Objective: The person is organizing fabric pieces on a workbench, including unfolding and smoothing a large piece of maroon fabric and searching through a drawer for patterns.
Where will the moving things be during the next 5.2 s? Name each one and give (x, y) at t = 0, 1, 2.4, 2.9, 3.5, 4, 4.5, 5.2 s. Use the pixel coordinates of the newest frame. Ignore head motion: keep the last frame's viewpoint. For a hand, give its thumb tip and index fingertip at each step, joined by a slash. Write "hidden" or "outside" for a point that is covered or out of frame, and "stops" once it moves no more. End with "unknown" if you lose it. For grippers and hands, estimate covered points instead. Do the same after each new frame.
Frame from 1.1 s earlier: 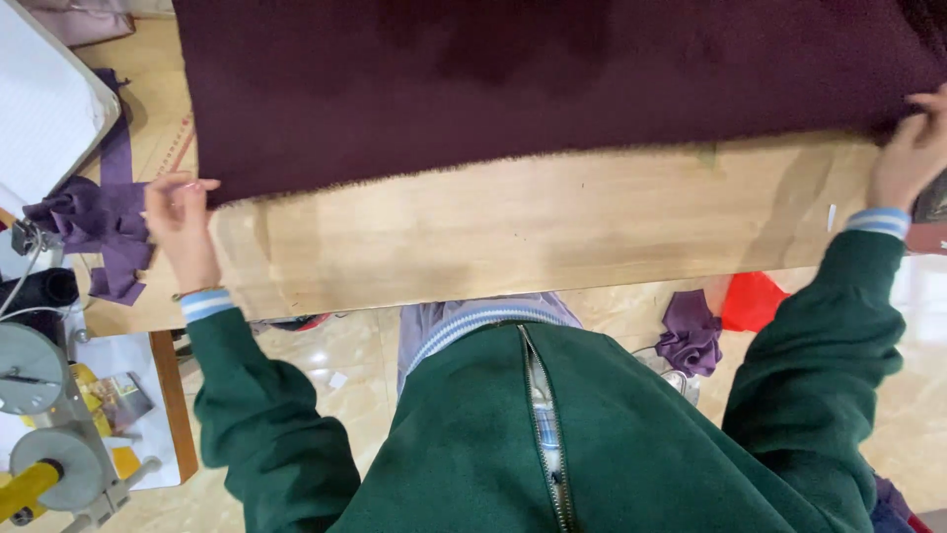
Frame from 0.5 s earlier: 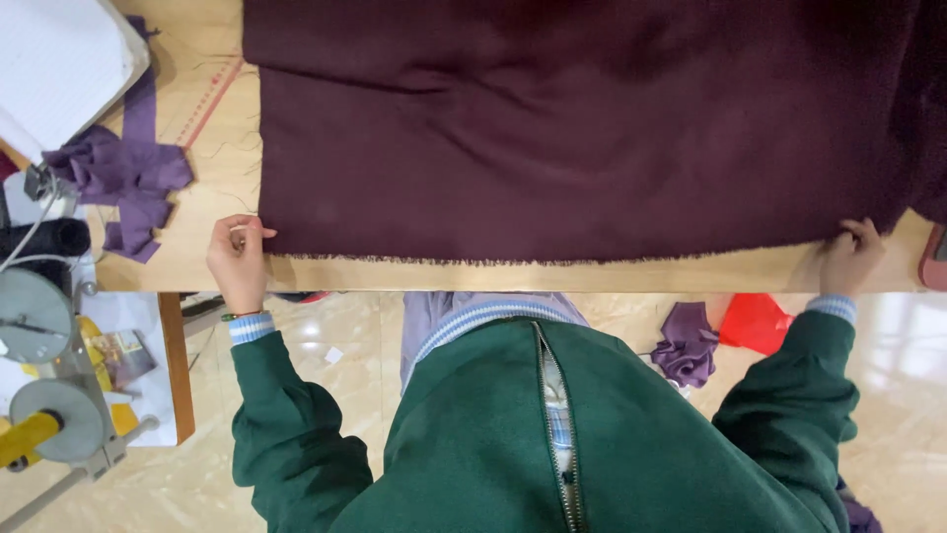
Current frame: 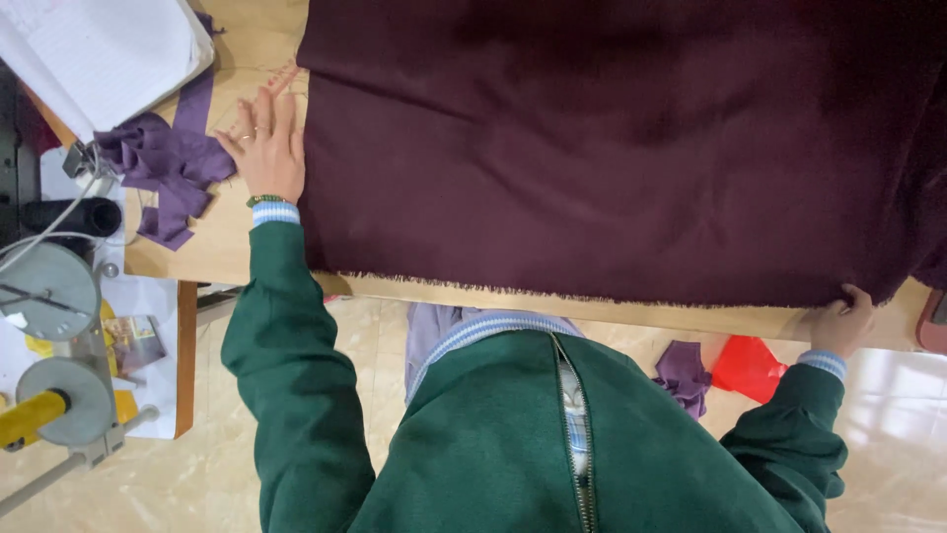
large maroon fabric: (607, 155) (627, 125) (603, 152) (595, 188) (586, 190) (580, 186) stops
left hand: (298, 123)/(288, 88) outside (369, 214)/(332, 179) (462, 285)/(460, 259) (449, 267)/(447, 261) (446, 249)/(444, 250) (454, 266)/(449, 255) (383, 235)/(383, 231)
right hand: (844, 302)/(846, 282) (739, 77)/(759, 46) (786, 271)/(823, 263) (619, 263)/(626, 246) (555, 271)/(556, 266) (552, 267)/(555, 265) (558, 252)/(558, 252) (552, 250)/(560, 251)

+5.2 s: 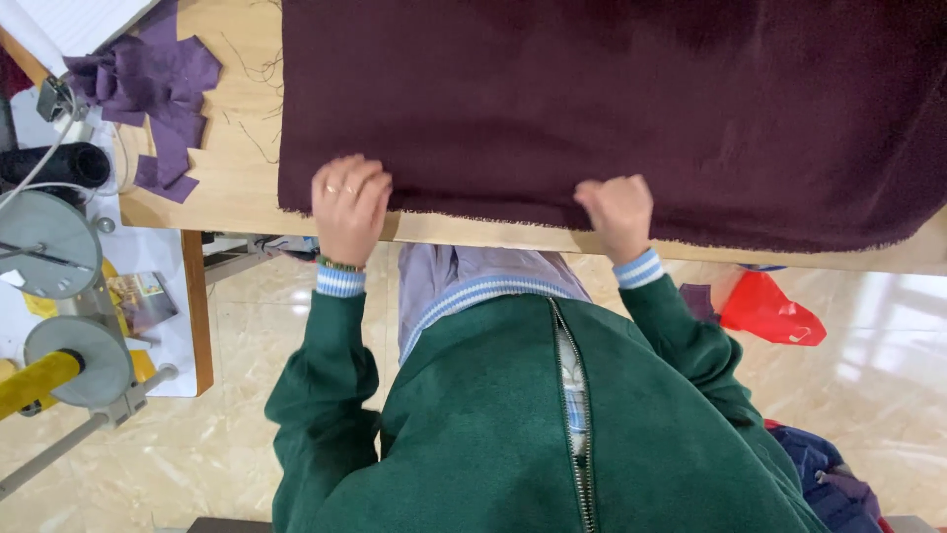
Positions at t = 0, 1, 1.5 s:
left hand: (389, 180)/(389, 176) (303, 182)/(287, 189) (277, 172)/(268, 169)

